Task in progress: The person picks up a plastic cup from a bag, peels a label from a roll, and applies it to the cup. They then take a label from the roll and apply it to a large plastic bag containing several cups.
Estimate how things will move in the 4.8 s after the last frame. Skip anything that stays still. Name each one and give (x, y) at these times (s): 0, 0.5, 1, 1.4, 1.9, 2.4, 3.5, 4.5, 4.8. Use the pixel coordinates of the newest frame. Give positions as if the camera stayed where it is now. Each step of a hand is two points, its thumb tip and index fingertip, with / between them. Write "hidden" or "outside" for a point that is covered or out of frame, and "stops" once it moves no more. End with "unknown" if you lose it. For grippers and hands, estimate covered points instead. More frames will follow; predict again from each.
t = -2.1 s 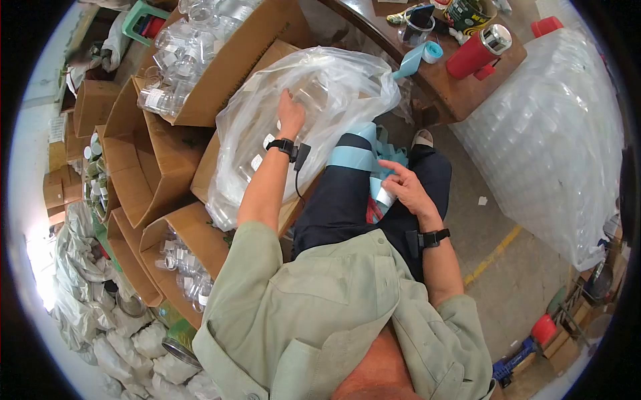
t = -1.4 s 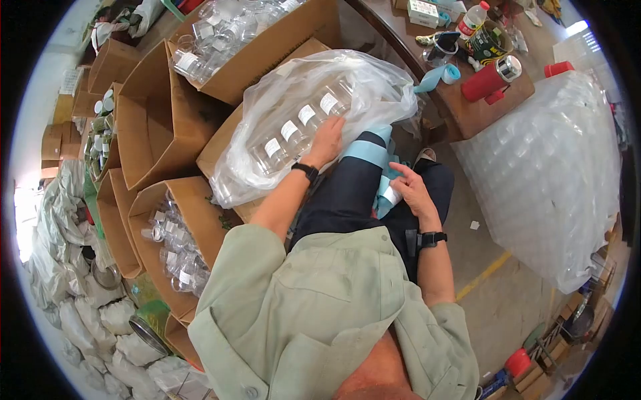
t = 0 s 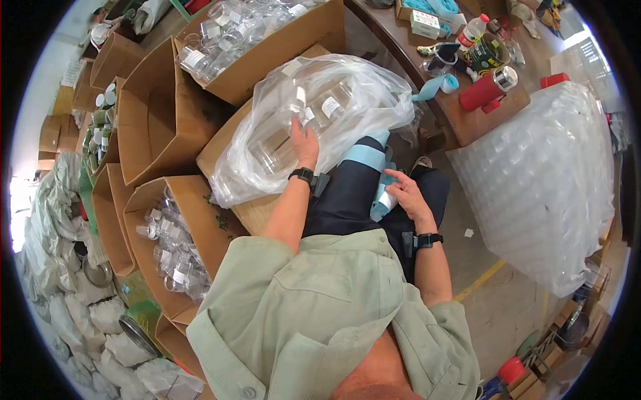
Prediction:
blue label backing strip: (386, 200) (391, 196) (390, 193) (383, 195) (377, 190) (378, 193) (378, 196) stops
bunch of clear plastic cups: (309, 112) (316, 104) (316, 95) (284, 119) (143, 247) hidden hidden hidden hidden
left hand: (311, 128)/(293, 115) (328, 126)/(321, 108) (322, 115)/(316, 100) (285, 142)/(278, 126) (152, 256)/(138, 256) (217, 185)/(205, 186) (267, 158)/(263, 155) (262, 173)/(253, 151) (283, 168)/(269, 145)
right hand: (387, 189)/(384, 173) (391, 186)/(388, 172) (389, 183)/(387, 169) (382, 182)/(379, 167) (377, 176)/(375, 166) (379, 180)/(378, 168) (378, 185)/(376, 173) stops

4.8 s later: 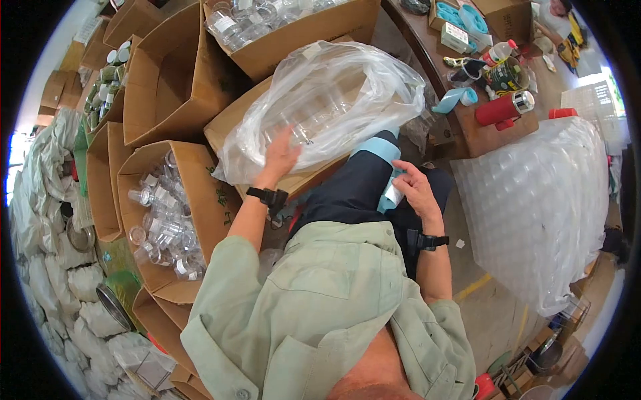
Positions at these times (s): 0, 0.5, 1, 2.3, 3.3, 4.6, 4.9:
white label sticker: hidden hidden hidden hidden (407, 197) (263, 142) (265, 137)
left hand: (298, 149)/(289, 122) (381, 183)/(394, 154) (391, 168)/(405, 154) (385, 174)/(394, 159) (398, 200)/(401, 189) (253, 140)/(248, 120) (258, 137)/(250, 118)
right hand: (394, 181)/(392, 164) (403, 188)/(402, 161) (407, 184)/(411, 161) (397, 190)/(399, 164) (401, 194)/(400, 168) (399, 189)/(399, 168) (401, 189)/(401, 169)

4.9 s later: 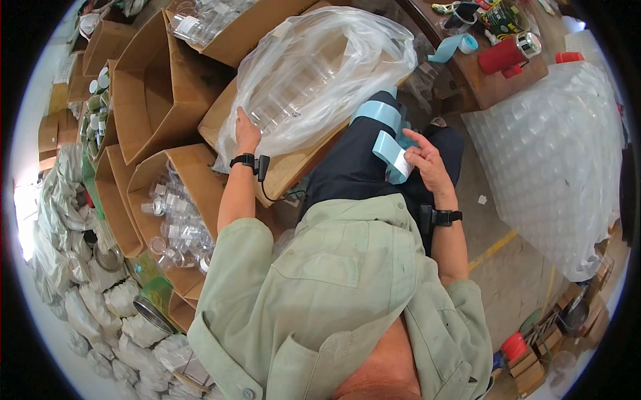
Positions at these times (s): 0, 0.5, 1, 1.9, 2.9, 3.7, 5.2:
blue label backing strip: (396, 156) (398, 157) (392, 164) (398, 171) (397, 157) (400, 156) (430, 127)
white label sticker: (254, 124) hidden hidden (276, 118) stops
white label sticker: hidden hidden (395, 169) (398, 165) (272, 114) (289, 92) hidden
left hand: (250, 125)/(238, 107) (264, 111)/(247, 99) (289, 115)/(282, 99) (396, 168)/(396, 147) (263, 109)/(255, 93) (287, 93)/(267, 87) (430, 104)/(444, 85)
right hand: (405, 156)/(403, 133) (407, 156)/(405, 134) (398, 160)/(393, 134) (397, 161)/(395, 130) (409, 153)/(406, 129) (409, 152)/(407, 129) (439, 144)/(437, 116)

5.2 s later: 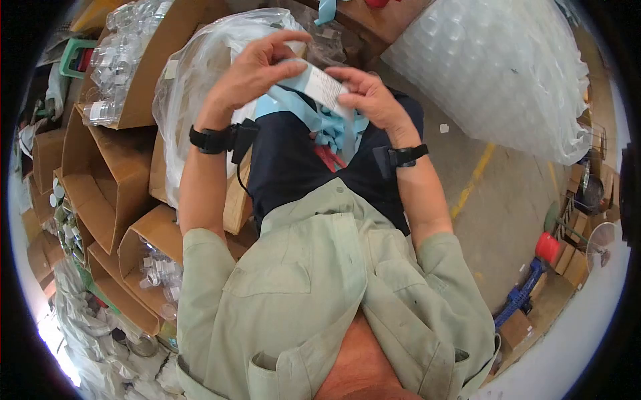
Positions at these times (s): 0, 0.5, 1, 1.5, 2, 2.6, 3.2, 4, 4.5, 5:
blue label backing strip: (319, 87) (325, 87) (316, 137) (320, 141) (330, 123) (332, 127) (331, 123) (331, 122) (315, 128) (327, 139)
white label sticker: (320, 86) (318, 84) (317, 130) (317, 135) (231, 121) (207, 121) (211, 112) (216, 99) (211, 107) (211, 107)
white label sticker: hidden hidden hidden hidden hidden hidden hidden (331, 119) (308, 124) (323, 135)
left hand: (301, 66)/(309, 40) (304, 102)/(299, 79) (296, 128)/(304, 121) (307, 132)/(312, 126) (219, 128)/(217, 114) (195, 117)/(184, 105) (203, 104)/(189, 95) (208, 94)/(191, 95) (303, 123)/(298, 89) (310, 132)/(305, 110)
right hand: (338, 98)/(326, 73) (327, 84)/(314, 51) (315, 127)/(296, 99) (316, 130)/(298, 104) (340, 119)/(324, 92) (338, 120)/(327, 99) (336, 116)/(327, 97) (334, 116)/(325, 98) (313, 119)/(299, 92) (325, 126)/(312, 97)

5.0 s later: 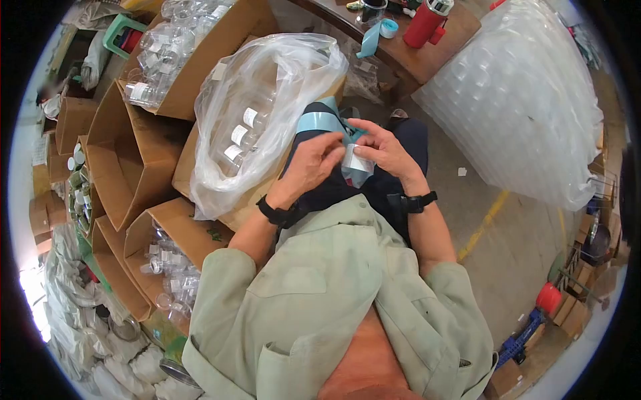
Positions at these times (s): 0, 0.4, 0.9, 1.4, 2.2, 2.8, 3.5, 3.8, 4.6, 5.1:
blue label backing strip: (358, 163) (356, 169) (359, 149) (362, 144) (356, 144) (355, 152) (354, 156) (353, 156) (358, 152) (357, 150)
bunch of clear plastic cups: (247, 128) (247, 128) (247, 128) (247, 128) (247, 128) (247, 128) (249, 126) (244, 121) (251, 92) (254, 89)
white label sticker: (232, 153) (232, 153) (232, 153) (232, 153) (232, 153) (232, 153) (232, 153) (228, 129) hidden hidden
white label sticker: (356, 158) (348, 164) (258, 119) (261, 105) (266, 86) (258, 93) (258, 93) (258, 93) (263, 73) (264, 70)
left hand: (343, 154)/(342, 134) (347, 161)/(354, 153) (251, 120)/(247, 106) (250, 101)/(243, 89) (273, 91)/(258, 83) (271, 130)/(264, 118) (240, 146)/(252, 139) (245, 135)/(234, 135) (269, 103)/(251, 94) (272, 89)/(255, 88)
right hand: (357, 151)/(349, 123) (353, 157)/(341, 132) (366, 142)/(360, 122) (365, 135)/(359, 118) (358, 137)/(351, 121) (357, 142)/(351, 127) stops

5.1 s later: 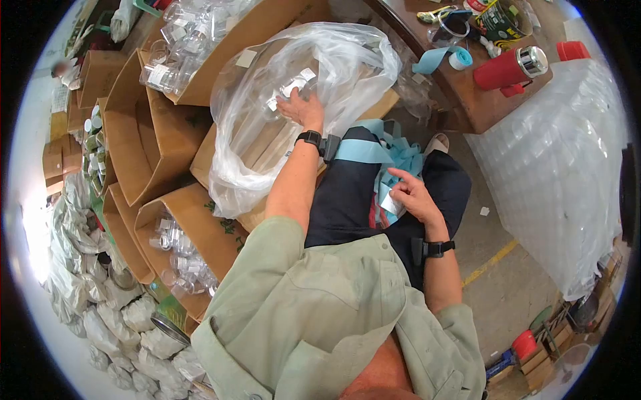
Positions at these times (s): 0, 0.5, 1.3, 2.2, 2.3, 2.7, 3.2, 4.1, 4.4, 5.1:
blue label backing strip: (391, 200) (389, 204) (375, 200) (378, 204) (380, 204) (379, 201) (377, 201) (383, 206) (381, 206) (378, 201)
large clear plastic bag: (294, 108) (294, 108) (294, 108) (308, 106) (306, 109) (303, 117) (294, 133) (271, 137) (273, 138) (264, 160)
bunch of clear plastic cups: (291, 90) (272, 98) (153, 248) hidden hidden hidden hidden hidden hidden hidden
left hand: (313, 95)/(293, 90) (271, 103)/(268, 96) (154, 259)/(147, 255) (265, 181)/(232, 157) (277, 185)/(256, 168) (253, 198)/(253, 194) (268, 211)/(265, 210) (281, 151)/(276, 144) (283, 167)/(283, 163) (275, 180)/(267, 167)
right hand: (393, 194)/(388, 173) (388, 194)/(385, 173) (372, 186)/(370, 170) (377, 194)/(375, 174) (378, 195)/(377, 175) (376, 194)/(375, 174) (374, 195)/(372, 174) (383, 197)/(380, 177) (381, 198)/(379, 178) (377, 192)/(376, 173)

